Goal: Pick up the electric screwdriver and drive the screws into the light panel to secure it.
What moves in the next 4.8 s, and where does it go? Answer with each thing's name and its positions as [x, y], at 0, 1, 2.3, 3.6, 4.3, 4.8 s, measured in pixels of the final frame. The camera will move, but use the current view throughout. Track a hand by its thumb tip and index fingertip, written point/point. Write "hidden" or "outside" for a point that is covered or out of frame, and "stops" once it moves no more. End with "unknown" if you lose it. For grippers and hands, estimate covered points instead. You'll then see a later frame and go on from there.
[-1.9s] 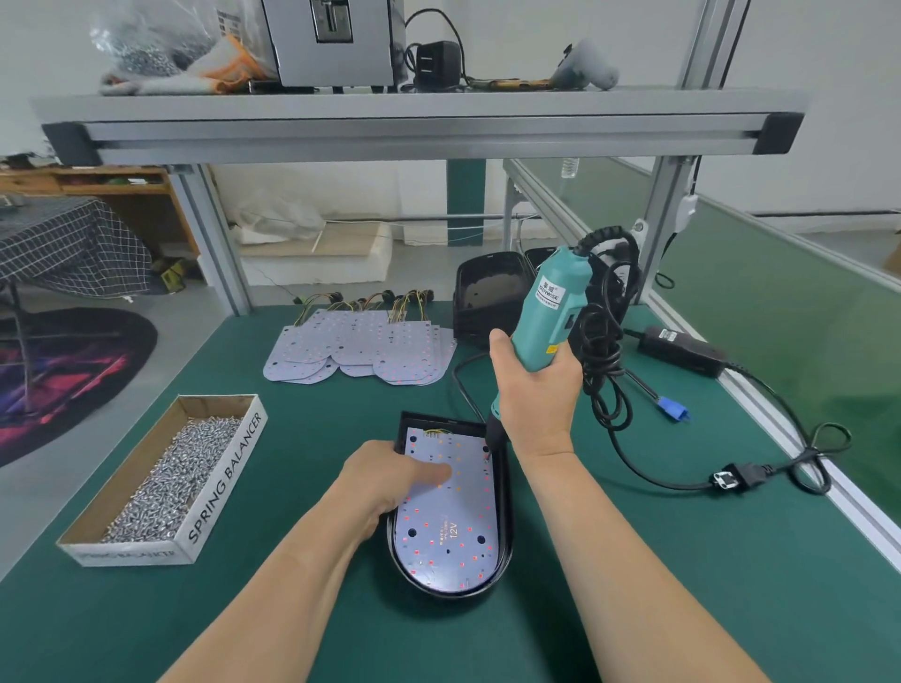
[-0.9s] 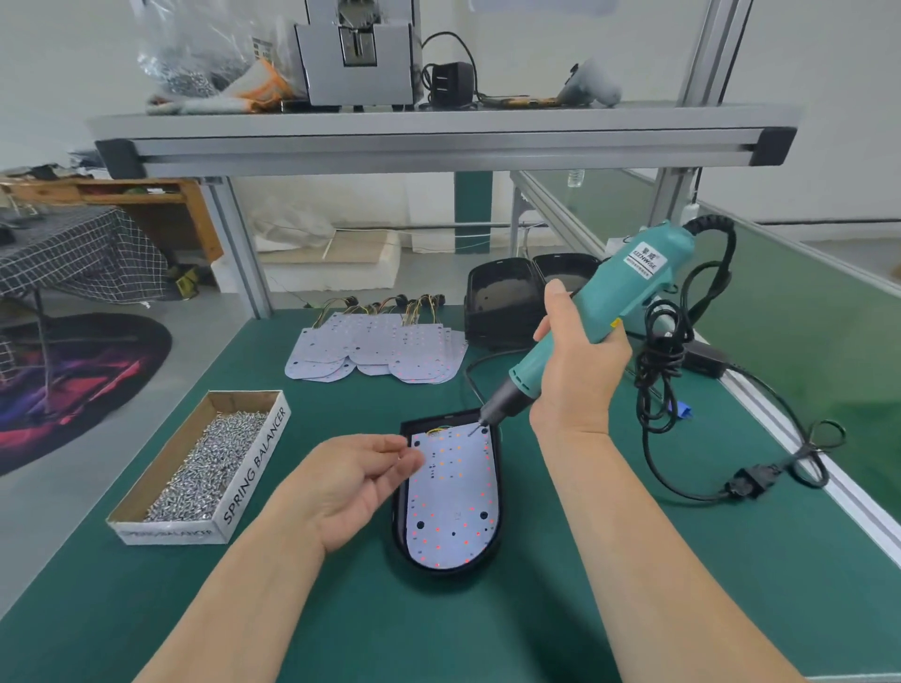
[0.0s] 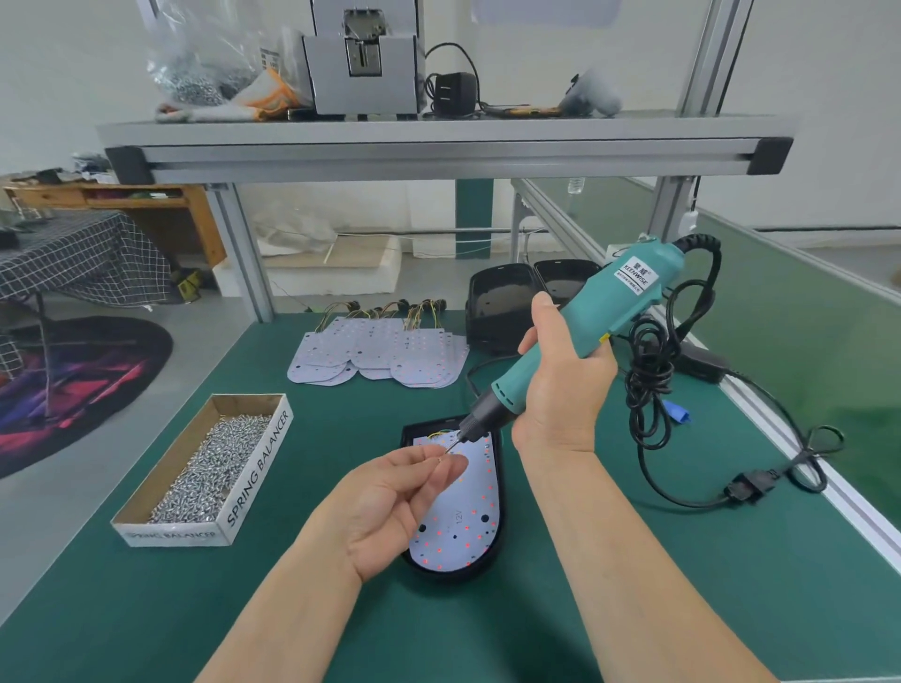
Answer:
teal electric screwdriver: [577, 331] [582, 339] [576, 351] [528, 396] [527, 402] [579, 364]
small silver screw: [446, 452] [453, 457] [460, 472] [472, 532] hidden hidden
left hand: [441, 470]/[450, 457] [444, 470]/[455, 456] [435, 478]/[372, 497] [464, 487]/[448, 481] [465, 490]/[450, 482] [409, 439]/[381, 463]
right hand: [537, 296]/[552, 324] [543, 307]/[554, 339] [538, 319]/[553, 344] [483, 382]/[501, 409] [479, 395]/[506, 427] [531, 335]/[543, 358]

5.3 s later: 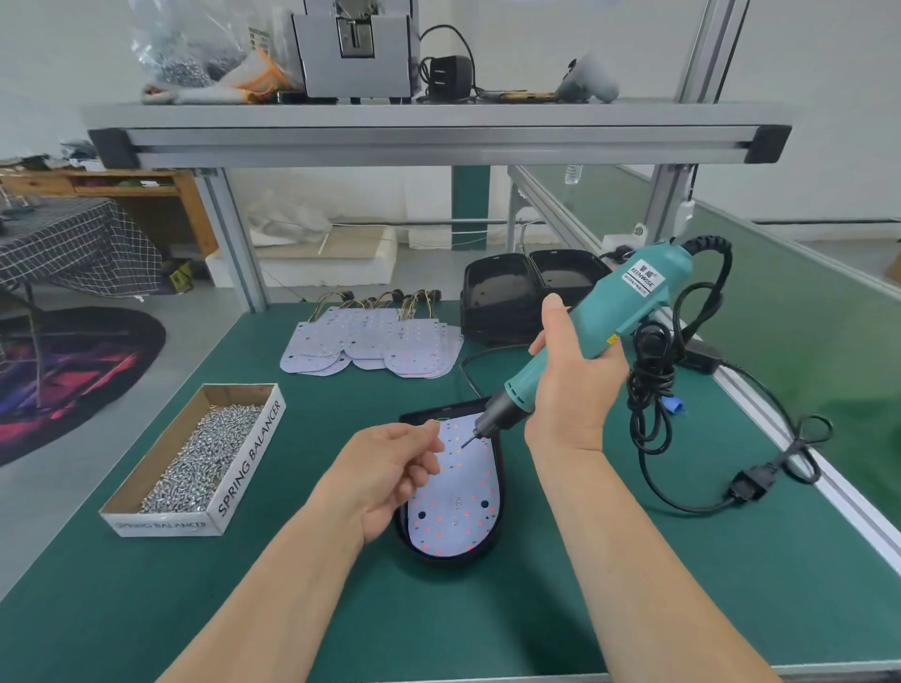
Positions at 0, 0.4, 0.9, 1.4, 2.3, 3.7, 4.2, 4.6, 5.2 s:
teal electric screwdriver: [586, 332] [588, 320] [578, 318] [581, 317] [571, 317] [463, 306] [455, 311] [470, 299] [609, 424]
small silver screw: hidden [459, 431] [450, 431] [445, 432] [447, 424] [424, 428] hidden hidden hidden
left hand: [435, 428]/[437, 448] [443, 452]/[458, 439] [441, 442]/[452, 432] [446, 441]/[449, 428] [447, 438]/[445, 408] [449, 468]/[447, 461] [451, 474]/[451, 464] [448, 474]/[449, 463] [441, 467]/[442, 462]
right hand: [550, 298]/[561, 324] [553, 286]/[567, 312] [545, 283]/[556, 312] [548, 282]/[558, 310] [540, 287]/[552, 311] [437, 299]/[452, 321] [424, 312]/[440, 329] [436, 289]/[451, 310] [586, 397]/[622, 405]

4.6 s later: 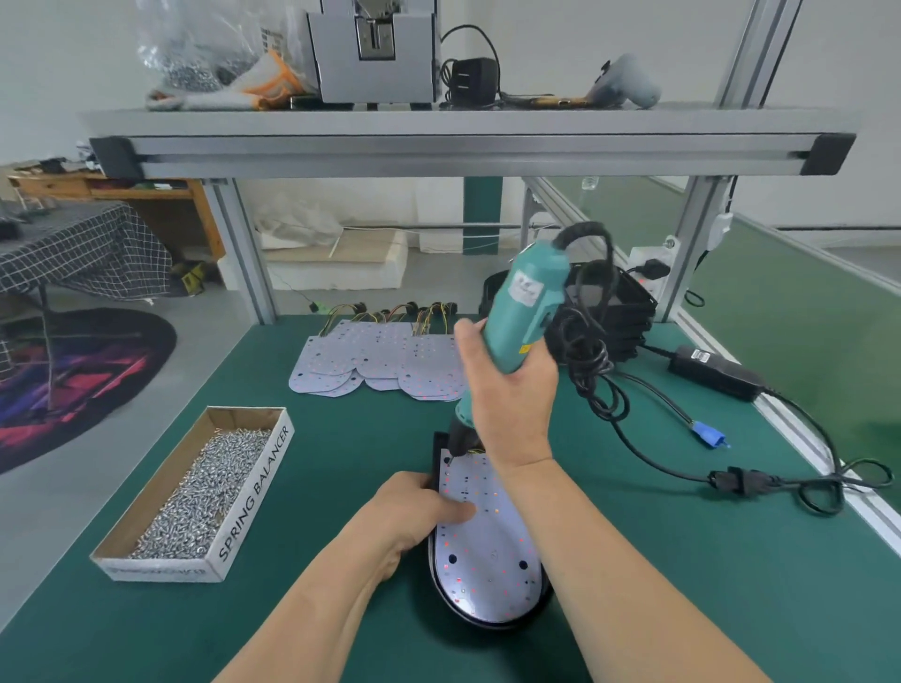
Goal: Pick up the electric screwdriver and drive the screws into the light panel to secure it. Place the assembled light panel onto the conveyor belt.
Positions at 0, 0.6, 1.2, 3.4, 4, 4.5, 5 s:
teal electric screwdriver: [507, 341] [643, 465] [587, 474] stops
assembled LED panel in black casing: [483, 532] [478, 514] [475, 504] hidden hidden outside outside
left hand: [468, 514]/[469, 501] [460, 506]/[460, 499] [457, 483]/[460, 491] unknown
right hand: [460, 317]/[476, 340] [618, 429]/[657, 437] [694, 418]/[699, 402] unknown

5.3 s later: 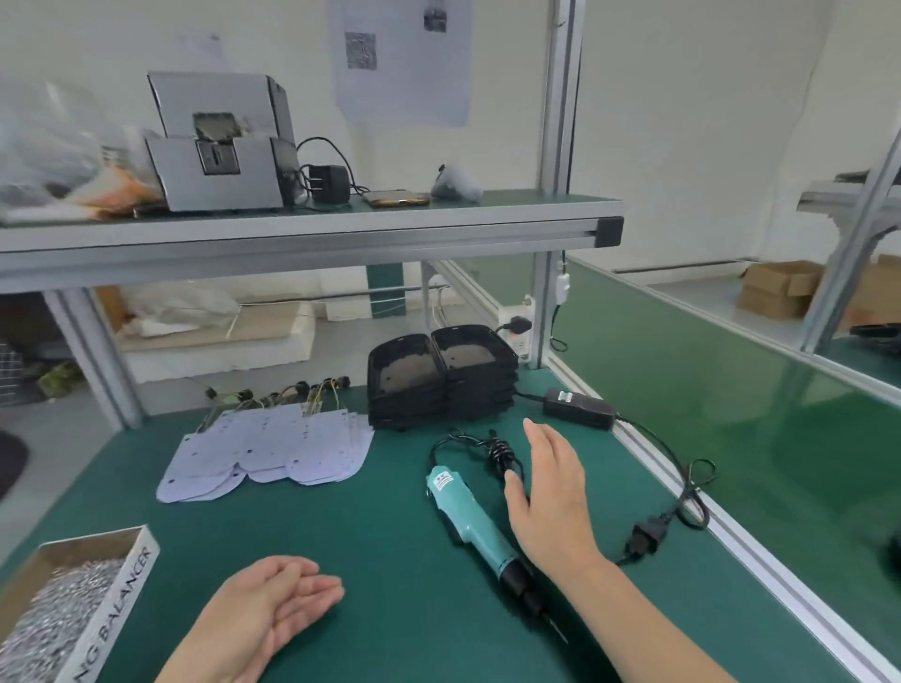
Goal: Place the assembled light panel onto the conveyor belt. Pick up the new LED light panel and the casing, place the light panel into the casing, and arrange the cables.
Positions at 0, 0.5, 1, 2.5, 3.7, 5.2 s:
black plastic casing: [403, 365] [403, 365] [400, 361] [367, 358] [360, 565] [360, 565]
white LED panel with cable: [325, 445] [325, 445] [325, 445] [326, 446] [293, 451] [310, 559]
left hand: [294, 568]/[313, 574] [46, 570]/[37, 618] [18, 642]/[5, 664] [321, 435]/[294, 438] [284, 423]/[302, 416] [296, 531]/[303, 544]
right hand: [514, 469]/[529, 421] [453, 435]/[457, 391] [407, 399]/[396, 380] [409, 388]/[395, 385] [338, 354]/[339, 327] [418, 398]/[417, 422]

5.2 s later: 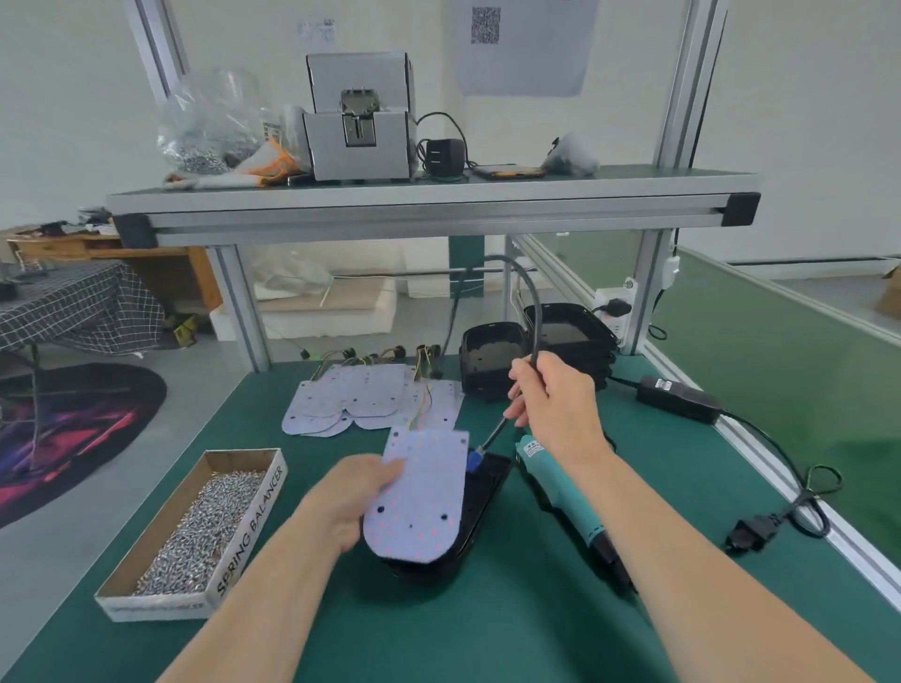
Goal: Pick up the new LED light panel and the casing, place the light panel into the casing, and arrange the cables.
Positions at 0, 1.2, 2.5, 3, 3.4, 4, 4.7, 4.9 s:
black plastic casing: [465, 514] [476, 496] [441, 471] [431, 485] [427, 492] [439, 503] [452, 503] [450, 497]
white LED panel with cable: [418, 494] [424, 506] [392, 488] [376, 509] [363, 508] [381, 520] [389, 525] [388, 515]
left hand: [402, 471]/[408, 482] [403, 469]/[426, 460] [368, 462]/[374, 463] [351, 481]/[340, 492] [339, 470]/[367, 452] [355, 483]/[380, 471] [368, 487]/[394, 470] [371, 480]/[395, 464]
right hand: [521, 364]/[519, 387] [476, 356]/[473, 373] [450, 462]/[427, 417] [507, 455]/[461, 447] [423, 429]/[421, 409] [437, 424]/[438, 421] [450, 431]/[457, 424] [445, 430]/[444, 432]

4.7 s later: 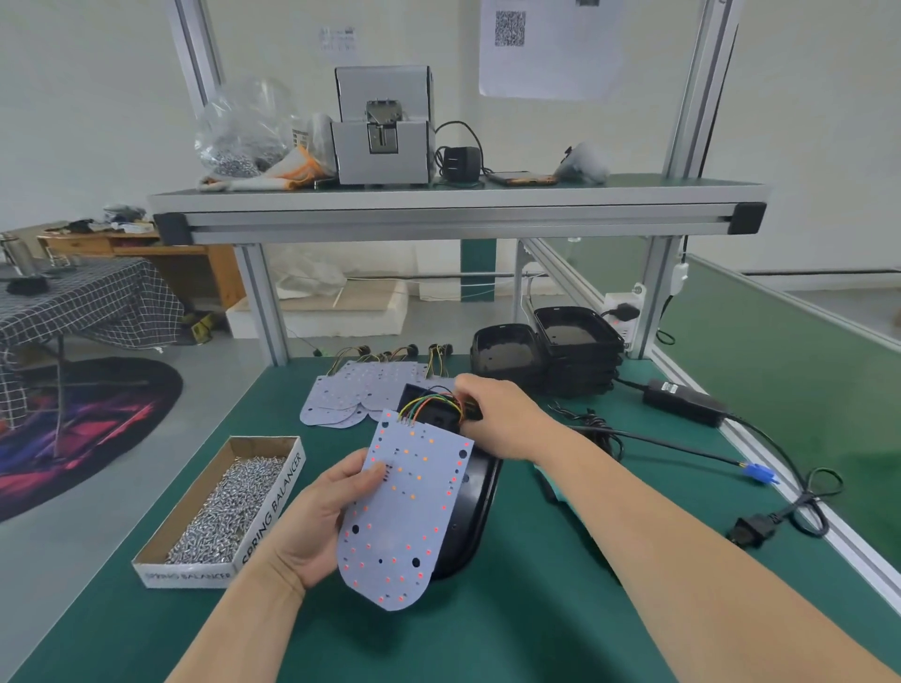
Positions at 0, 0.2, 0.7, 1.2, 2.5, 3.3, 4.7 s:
black plastic casing: [462, 490] [461, 484] [469, 479] [431, 463] [411, 489] stops
white LED panel with cable: [403, 507] [402, 497] [422, 491] [389, 477] [415, 492] [409, 494] [343, 472]
left hand: [384, 471]/[408, 456] [388, 464]/[410, 451] [410, 460]/[425, 446] [366, 448]/[374, 444] [383, 436]/[394, 429] [388, 440]/[379, 422] [344, 466]/[342, 450]
right hand: [462, 422]/[468, 415] [457, 421]/[456, 423] [472, 413]/[480, 407] [449, 380]/[447, 392] [460, 456]/[463, 468] [439, 415]/[453, 423] [431, 427]/[418, 437]

